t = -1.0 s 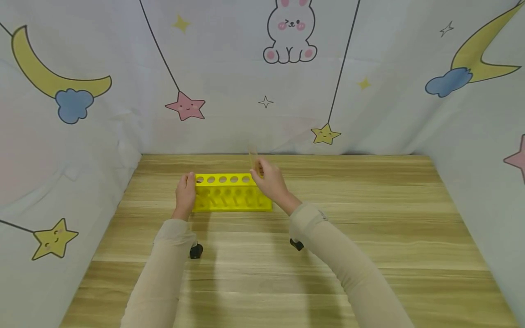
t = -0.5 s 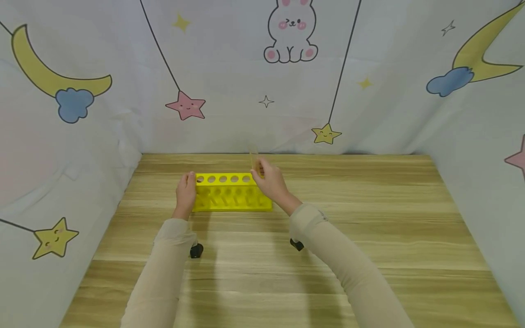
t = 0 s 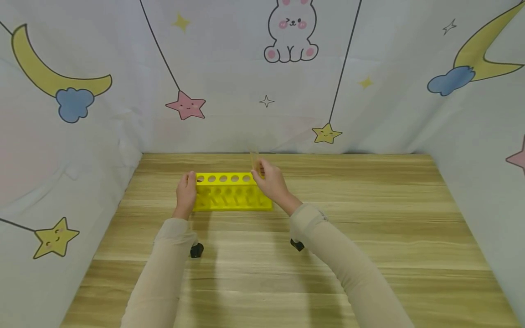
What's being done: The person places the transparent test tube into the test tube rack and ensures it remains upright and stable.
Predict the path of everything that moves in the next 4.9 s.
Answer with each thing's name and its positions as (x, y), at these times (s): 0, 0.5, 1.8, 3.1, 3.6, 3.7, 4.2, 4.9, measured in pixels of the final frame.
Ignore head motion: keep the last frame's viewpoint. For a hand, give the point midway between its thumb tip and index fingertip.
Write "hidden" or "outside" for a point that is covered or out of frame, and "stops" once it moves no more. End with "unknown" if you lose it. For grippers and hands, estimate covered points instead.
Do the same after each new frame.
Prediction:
right hand: (250, 170) (250, 171) (248, 172) (253, 172) (262, 171) (264, 171) (273, 172) (285, 175)

